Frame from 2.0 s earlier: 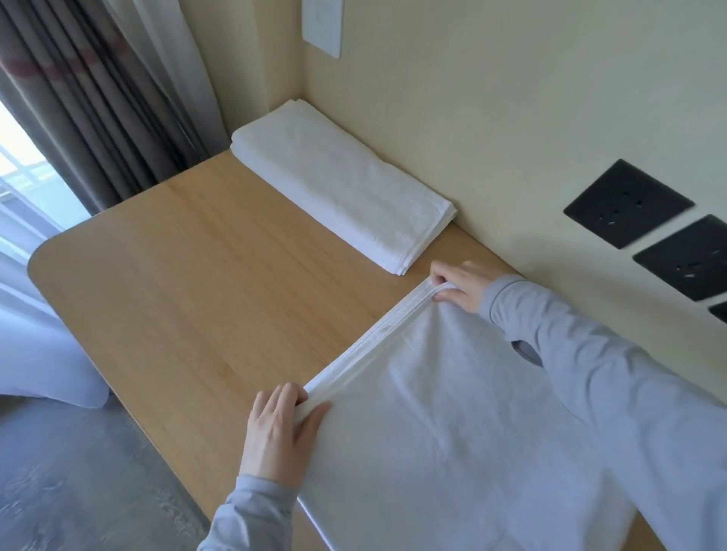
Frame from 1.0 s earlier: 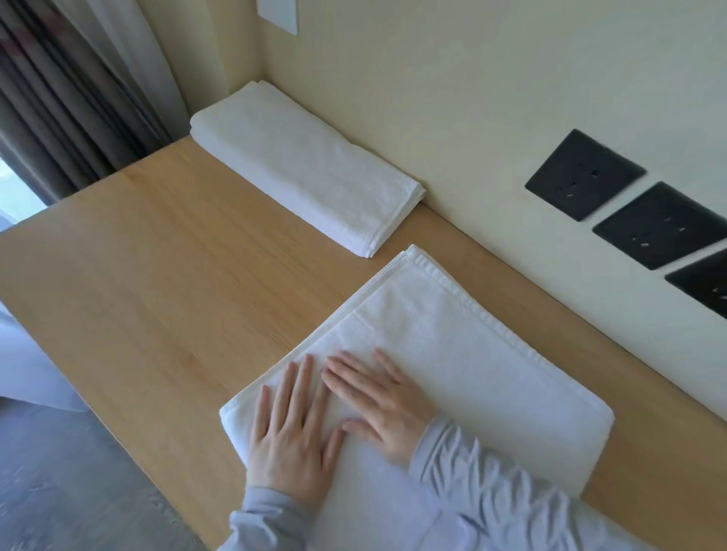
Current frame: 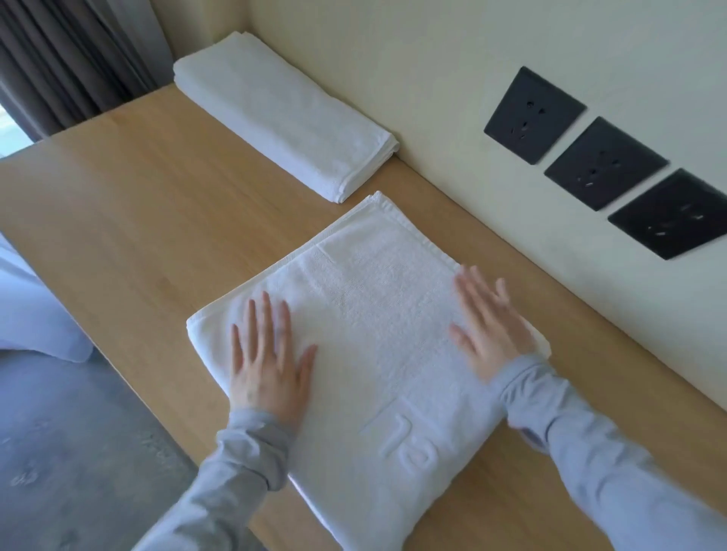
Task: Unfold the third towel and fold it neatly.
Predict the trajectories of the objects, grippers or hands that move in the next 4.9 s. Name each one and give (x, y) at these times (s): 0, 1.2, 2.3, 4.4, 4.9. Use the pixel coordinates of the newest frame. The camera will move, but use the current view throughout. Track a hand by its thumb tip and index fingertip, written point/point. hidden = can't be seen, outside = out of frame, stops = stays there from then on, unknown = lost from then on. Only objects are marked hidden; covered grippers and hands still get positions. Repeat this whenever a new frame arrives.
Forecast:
white towel with embossed letters: (369, 358) (377, 365) (485, 444) (515, 428) (496, 402)
left hand: (313, 339)/(279, 303) (260, 363)/(252, 412) (448, 420)/(455, 372) (452, 262)/(424, 315) (456, 286)/(421, 283)
right hand: (449, 314)/(458, 279) (444, 272)/(465, 264) (515, 479)/(540, 454) (691, 493)/(702, 496) (644, 439)/(644, 457)

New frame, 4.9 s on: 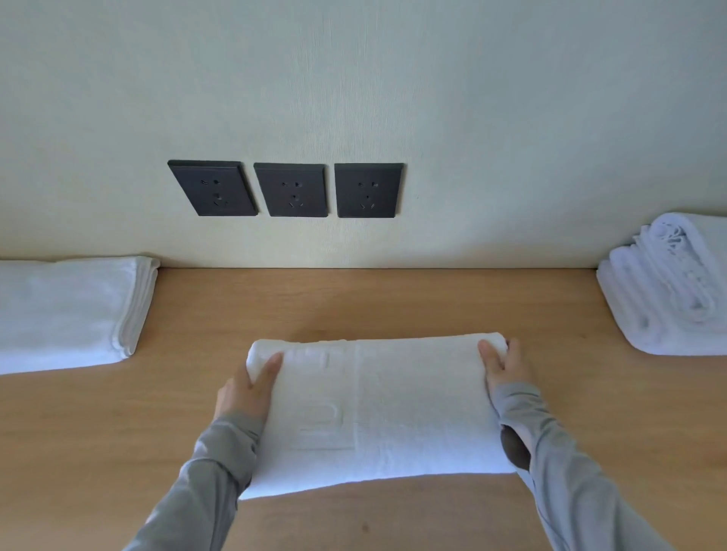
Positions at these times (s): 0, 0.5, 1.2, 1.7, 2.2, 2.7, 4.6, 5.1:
left hand: (274, 351)/(256, 364) (260, 372)/(268, 374) (382, 373)/(362, 329) (317, 403)/(299, 350) (365, 477)/(341, 387) (274, 536)/(293, 413) unknown
right hand: (483, 342)/(496, 351) (474, 325)/(493, 335) (418, 340)/(417, 319) (434, 379)/(440, 333) (411, 452)/(424, 367) (495, 477)/(468, 387) unknown

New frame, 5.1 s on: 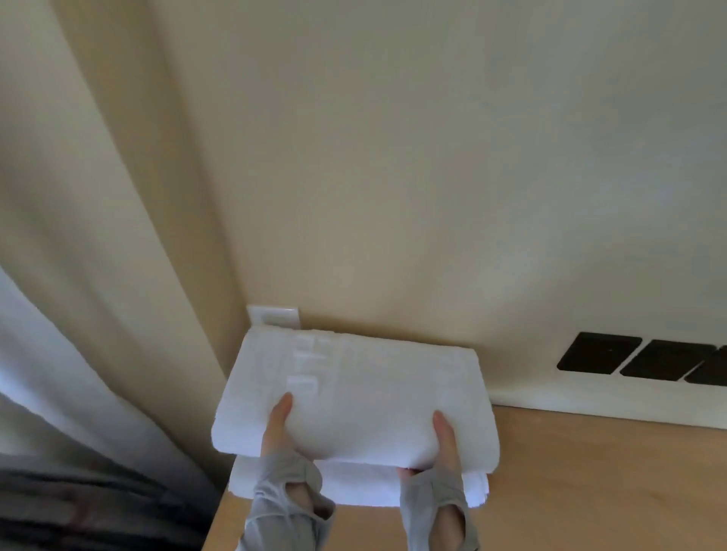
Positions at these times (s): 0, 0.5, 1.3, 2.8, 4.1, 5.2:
white towel with embossed letters: hidden (354, 436) (358, 420) (357, 429) (379, 419) (379, 419)

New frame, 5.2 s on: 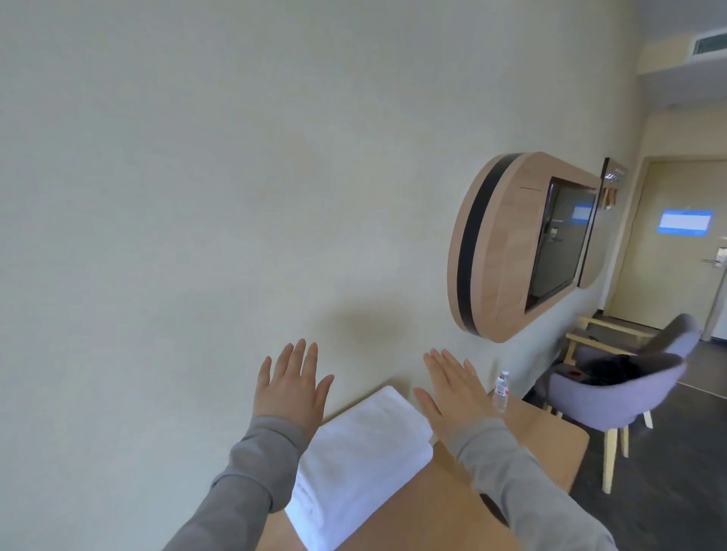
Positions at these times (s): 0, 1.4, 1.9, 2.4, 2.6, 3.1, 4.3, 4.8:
folded white towel: (361, 449) (366, 434) (366, 429) (321, 442) (228, 530) hidden hidden hidden
right hand: (418, 382)/(425, 347) (402, 415)/(398, 429) unknown

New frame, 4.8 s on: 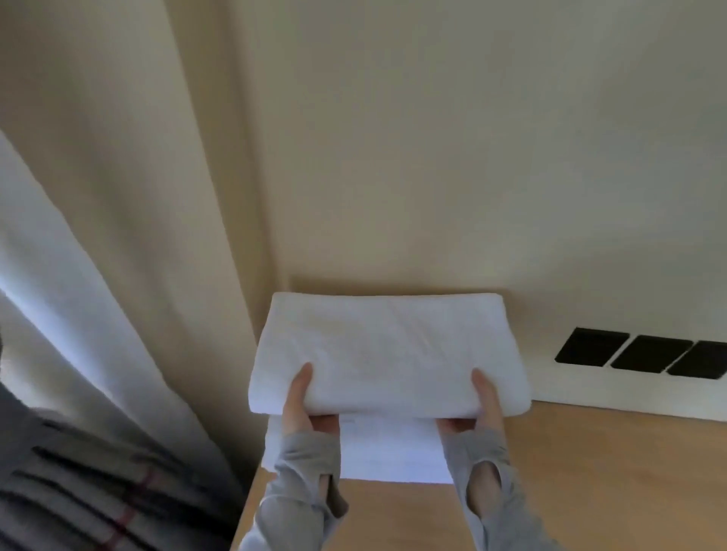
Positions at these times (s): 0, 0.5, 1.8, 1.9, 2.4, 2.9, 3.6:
folded white towel: (389, 354) (379, 383) (383, 378) (380, 382) (375, 385) (375, 385) hidden
left hand: (315, 365)/(314, 365) (270, 380)/(286, 389) (356, 369)/(346, 337) (332, 373)/(319, 340) (339, 354)/(331, 324) (474, 332)/(463, 292) outside

